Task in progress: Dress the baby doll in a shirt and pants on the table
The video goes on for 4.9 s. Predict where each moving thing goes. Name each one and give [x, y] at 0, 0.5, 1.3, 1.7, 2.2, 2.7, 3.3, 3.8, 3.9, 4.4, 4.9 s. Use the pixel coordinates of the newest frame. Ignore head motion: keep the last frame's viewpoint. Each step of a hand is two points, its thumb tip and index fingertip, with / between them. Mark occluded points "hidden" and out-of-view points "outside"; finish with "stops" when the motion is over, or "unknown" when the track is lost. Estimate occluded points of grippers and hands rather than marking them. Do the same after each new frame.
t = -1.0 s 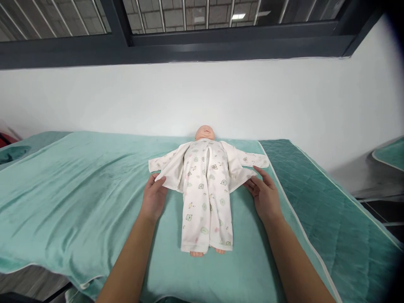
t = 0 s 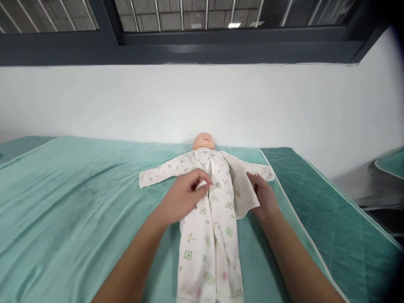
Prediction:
left hand: [207, 186]/[208, 186] [197, 151]/[196, 152] [202, 146]/[201, 147] [203, 147]/[204, 147] [203, 149]/[205, 149] [204, 148]/[204, 149] [201, 152]/[202, 148] [200, 153]/[204, 150] [199, 152]/[205, 150] [198, 153]/[202, 151] [202, 164]/[204, 165]
right hand: [247, 171]/[243, 169] [212, 147]/[217, 154] [210, 151]/[209, 154] [208, 147]/[204, 148] [207, 149]/[204, 149] [205, 151]/[203, 153] [205, 154]/[204, 152] [210, 152]/[207, 154] [210, 152]/[206, 154] [207, 155]/[202, 152] [210, 166]/[211, 168]

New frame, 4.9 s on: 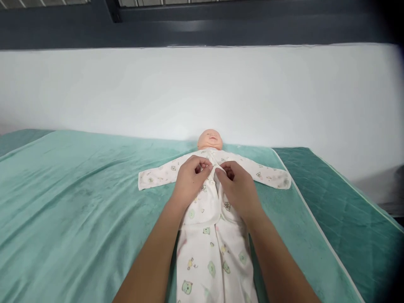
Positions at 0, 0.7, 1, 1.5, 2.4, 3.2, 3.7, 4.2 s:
left hand: [210, 167]/[212, 168] [215, 163]/[216, 166] [214, 164]/[216, 166] [215, 164]/[214, 167] [216, 166]/[212, 162] [214, 188]/[211, 189] [217, 185]/[213, 189] [217, 184]/[214, 189]
right hand: [220, 170]/[220, 172] [221, 167]/[219, 168] [221, 168]/[219, 166] [221, 170]/[218, 165] [213, 176]/[212, 164] [221, 194]/[220, 193] [222, 182]/[225, 190] [221, 179]/[224, 191]

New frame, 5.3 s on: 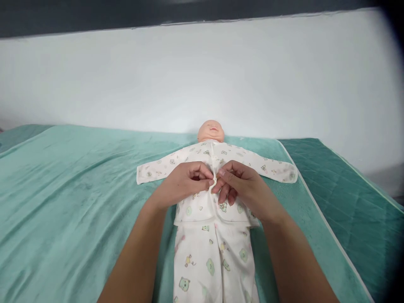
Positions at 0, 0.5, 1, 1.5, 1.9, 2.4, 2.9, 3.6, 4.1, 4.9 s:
left hand: [211, 183]/[210, 184] [206, 184]/[211, 182] [212, 185]/[212, 180] [208, 164]/[209, 165] [204, 164]/[216, 155] [204, 158]/[217, 141] [204, 157]/[212, 143] [186, 169]/[189, 160] [141, 178]/[146, 163] [134, 182]/[134, 163]
right hand: [220, 169]/[220, 179] [218, 171]/[220, 181] [217, 178]/[216, 178] [224, 169]/[223, 171] [225, 168]/[220, 160] [216, 167]/[215, 149] [212, 158]/[210, 148] [226, 171]/[219, 158] [286, 180]/[285, 169] [257, 214]/[253, 214]

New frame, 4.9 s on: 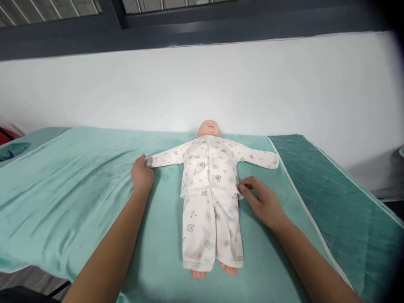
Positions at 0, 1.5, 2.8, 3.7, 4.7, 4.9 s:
left hand: [146, 170]/[146, 156] [151, 172]/[155, 164] [153, 172]/[159, 169] stops
right hand: [243, 186]/[240, 187] [239, 287]/[228, 261] [228, 292]/[219, 293] [236, 171]/[236, 165] [219, 184]/[215, 183] [234, 168]/[232, 165]

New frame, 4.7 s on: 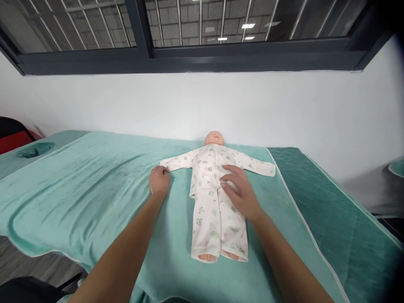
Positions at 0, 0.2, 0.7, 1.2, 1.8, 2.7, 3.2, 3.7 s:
right hand: [225, 182]/[222, 182] [237, 171]/[235, 168] [235, 177]/[245, 190] [235, 177]/[246, 189] [236, 177]/[246, 190] [249, 173]/[247, 178] [269, 166]/[275, 165] [269, 166]/[272, 155]

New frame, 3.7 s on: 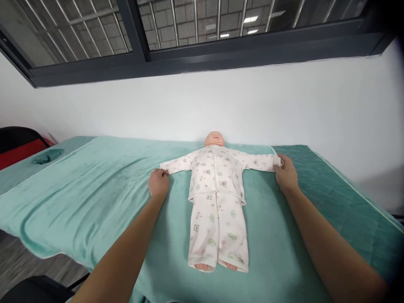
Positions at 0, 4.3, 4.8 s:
crumpled white garment with teal print: hidden [194, 224] [291, 207]
left hand: [163, 176]/[169, 175] [173, 235]/[175, 215] [195, 204]/[199, 196]
right hand: [273, 166]/[277, 155] [184, 275]/[200, 202] [302, 203]/[310, 192]

